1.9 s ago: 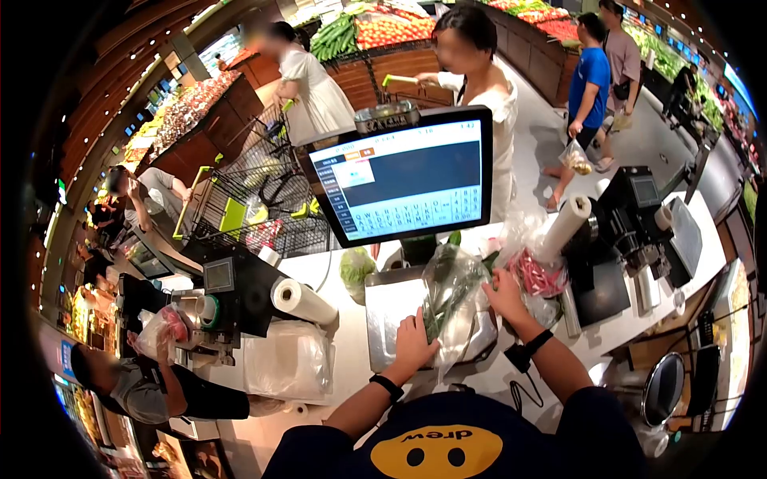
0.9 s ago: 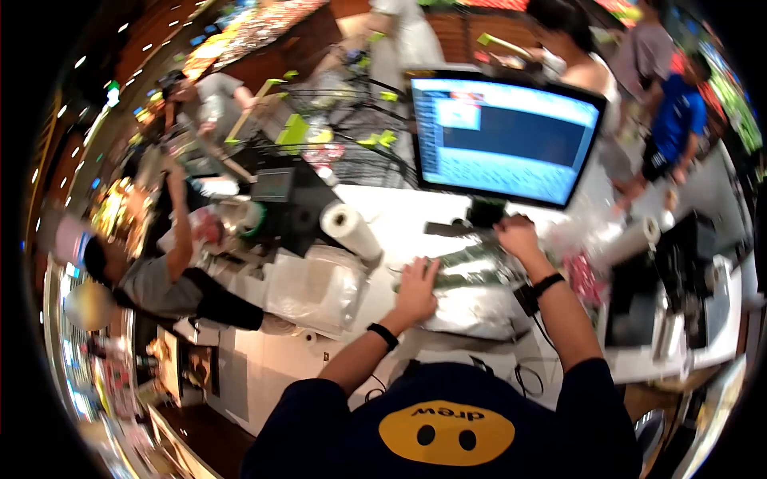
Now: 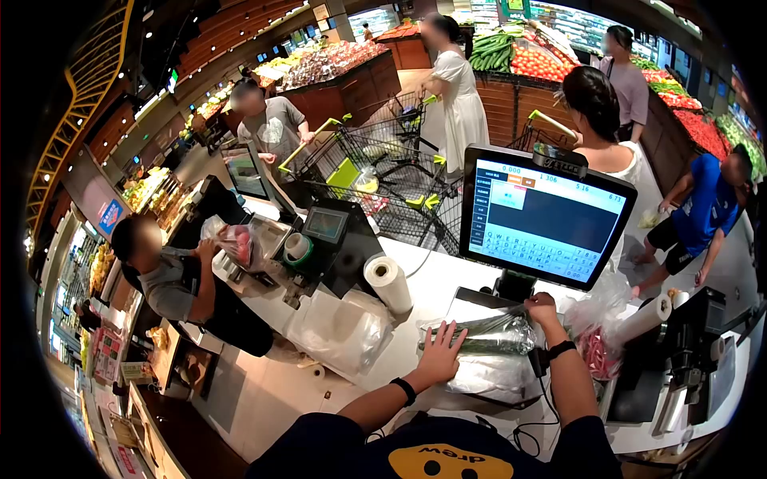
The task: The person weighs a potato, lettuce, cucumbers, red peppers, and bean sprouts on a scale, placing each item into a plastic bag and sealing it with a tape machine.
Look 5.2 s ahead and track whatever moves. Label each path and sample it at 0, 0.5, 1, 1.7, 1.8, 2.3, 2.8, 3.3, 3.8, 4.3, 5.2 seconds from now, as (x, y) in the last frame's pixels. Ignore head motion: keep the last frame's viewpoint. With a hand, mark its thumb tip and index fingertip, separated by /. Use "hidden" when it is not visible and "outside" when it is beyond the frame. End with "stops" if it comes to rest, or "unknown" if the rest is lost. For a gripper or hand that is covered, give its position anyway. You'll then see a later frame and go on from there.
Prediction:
cucumbers in clear plastic bag: (485, 340) (485, 339) (487, 344) (487, 345) (495, 344) (496, 355) (486, 361) (481, 348) (487, 351) (487, 339) (482, 350)
left hand: (455, 358)/(464, 330) (424, 369)/(407, 355) (417, 370)/(411, 382) (417, 349)/(416, 363) (417, 327)/(411, 342) (405, 345)/(394, 361) (399, 360)/(391, 376) (411, 331)/(416, 325) (470, 362)/(476, 334) (465, 349)/(465, 332) (455, 362)/(452, 335)
right hand: (525, 301)/(530, 302) (541, 353)/(547, 355) (539, 389)/(545, 394) (557, 362)/(561, 347) (567, 350)/(575, 332) (575, 372)/(574, 365) (530, 399)/(553, 364) (531, 332)/(537, 336) (505, 358)/(510, 340) (508, 351)/(515, 335) (500, 370)/(516, 341)

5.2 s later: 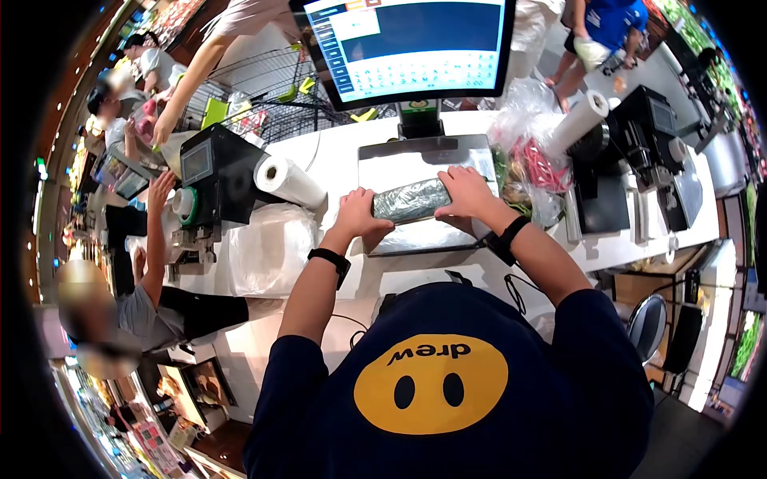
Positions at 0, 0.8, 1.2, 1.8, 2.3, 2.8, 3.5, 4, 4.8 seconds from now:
cucumbers in clear plastic bag: (411, 200) (432, 204) (411, 221) (395, 233) (393, 232) (394, 235) (392, 211) (344, 175) (357, 162)
white price label: hidden hidden (433, 216) (424, 209) (423, 210) (431, 191) hidden hidden hidden
left hand: (390, 225)/(373, 199) (390, 237)/(381, 209) (384, 242)/(378, 218) (373, 238)/(375, 223) (374, 238)/(376, 222) (373, 240)/(375, 227) (342, 237)/(321, 208) (363, 195)/(368, 193) (355, 157)/(365, 164)
right hand: (439, 213)/(442, 176) (490, 250)/(493, 250) (438, 219)/(447, 208) (423, 205)/(431, 205) (418, 215)/(429, 203) (426, 208)/(439, 185) (419, 245)/(434, 233) (365, 235)/(367, 198) (520, 123)/(516, 127)

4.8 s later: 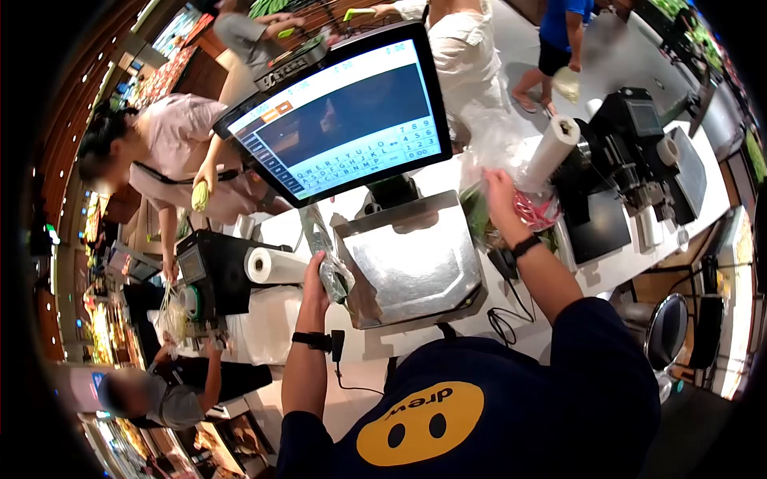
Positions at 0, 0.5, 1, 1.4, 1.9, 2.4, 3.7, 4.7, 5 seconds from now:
green leaves in clear plastic bag: (478, 201) (412, 237) (386, 276) (385, 285) (376, 291) (369, 291) (348, 307) (396, 293) (404, 293)
left hand: (322, 250)/(333, 254) (313, 233)/(322, 236) (340, 294)/(325, 283) (306, 315)/(310, 316) (345, 313)/(345, 311) (328, 299)/(335, 297) (294, 352)/(300, 351) (303, 320)/(315, 318) (316, 317)/(323, 320)
right hand: (487, 171)/(484, 175) (395, 263)/(390, 255) (379, 323)/(366, 308) (399, 307)/(385, 287) (383, 307)/(374, 284) (347, 333)/(334, 318) (287, 198)/(276, 182) (490, 317)/(490, 309) (480, 313)/(479, 304)

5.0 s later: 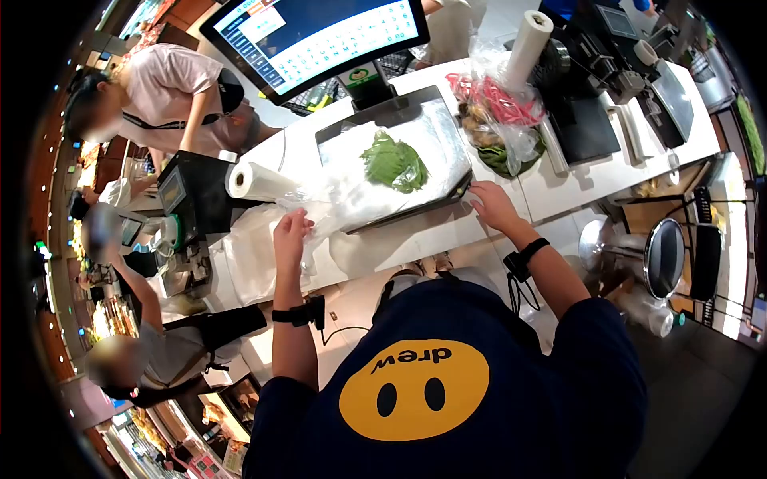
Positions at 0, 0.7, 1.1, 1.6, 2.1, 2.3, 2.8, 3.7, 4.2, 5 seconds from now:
green leaves in clear plastic bag: (391, 164) (376, 169) (374, 170) (385, 168) (348, 203) (332, 208) (302, 272) (212, 283) (213, 278) (238, 275)
white price label: (467, 195) (414, 160) (382, 157) (390, 155) hidden hidden hidden hidden hidden hidden
left hand: (299, 209)/(307, 216) (279, 227)/(294, 235) (293, 236)/(303, 243) (316, 239)/(320, 247) (309, 207)/(306, 185) (272, 238)/(249, 211) (306, 234)/(302, 218) (194, 262)/(202, 266) (185, 265)/(191, 267) (194, 273)/(190, 268)
right hand: (473, 202)/(472, 193) (420, 153)/(423, 149) (387, 162)/(382, 141) (387, 143)/(385, 121) (325, 213)/(292, 169) (307, 202)/(296, 181) (283, 280)/(244, 247) (229, 266)/(224, 257) (234, 261)/(232, 257) (237, 259)/(241, 256)

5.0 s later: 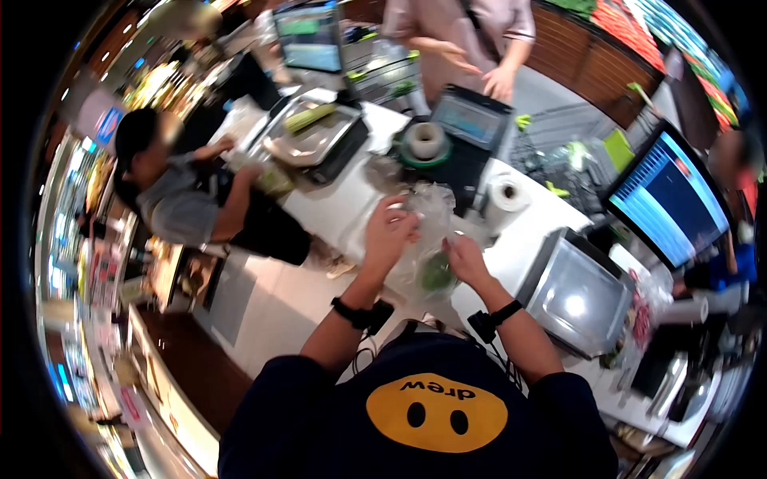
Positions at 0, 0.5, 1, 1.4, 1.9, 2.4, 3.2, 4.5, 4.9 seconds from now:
green leaves in clear plastic bag: (434, 261) (629, 331) (662, 293) (659, 278) hidden hidden hidden hidden hidden
red chili peppers in clear plastic bag: (641, 314) (641, 314) (641, 314) (641, 314) (644, 296) (670, 322) (615, 307) (603, 304) (603, 304)
left hand: (414, 216)/(405, 201) (512, 287)/(512, 277) (539, 332)/(538, 322) (531, 350)/(529, 339) (530, 348)/(525, 340) (557, 326)/(555, 323) (522, 311)/(519, 306) (578, 322)/(578, 288) (575, 294)/(567, 287)
right hand: (443, 246)/(446, 245) (661, 322)/(653, 323) (688, 284)/(684, 282) (682, 273)/(679, 272) (638, 290)/(642, 292) (665, 310)/(672, 296) (624, 291)/(627, 283) (594, 372)/(601, 366) (590, 367)/(593, 364)

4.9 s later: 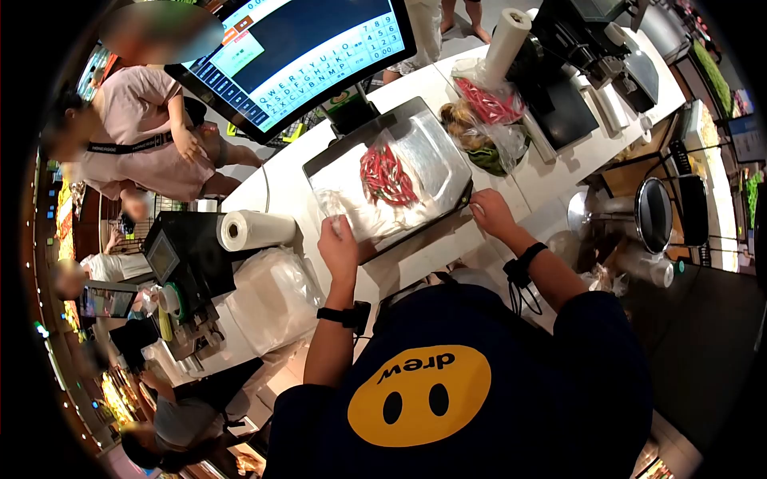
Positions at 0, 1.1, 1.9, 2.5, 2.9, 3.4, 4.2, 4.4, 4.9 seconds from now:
red chili peppers in clear plastic bag: (386, 177) (379, 183) (251, 341) (217, 336) (215, 336) (215, 330) (323, 270) (412, 178) (445, 99)
white price label: (471, 206) (394, 172) hidden hidden hidden hidden (338, 267) (426, 171) (440, 108)
left hand: (345, 216)/(338, 217) (326, 246)/(328, 241) (292, 300)/(276, 287) (212, 334)/(209, 327) (199, 335)/(202, 335) (200, 333)/(205, 335) (253, 329)/(249, 322) (286, 301)/(283, 293) (320, 300)/(317, 293)
right hand: (473, 209)/(473, 203) (389, 182)/(376, 147) (252, 362)/(212, 337) (244, 328)/(237, 322) (237, 324)/(229, 318) (240, 315)/(232, 312) (329, 234)/(328, 240) (431, 125)/(419, 137) (445, 69)/(436, 75)

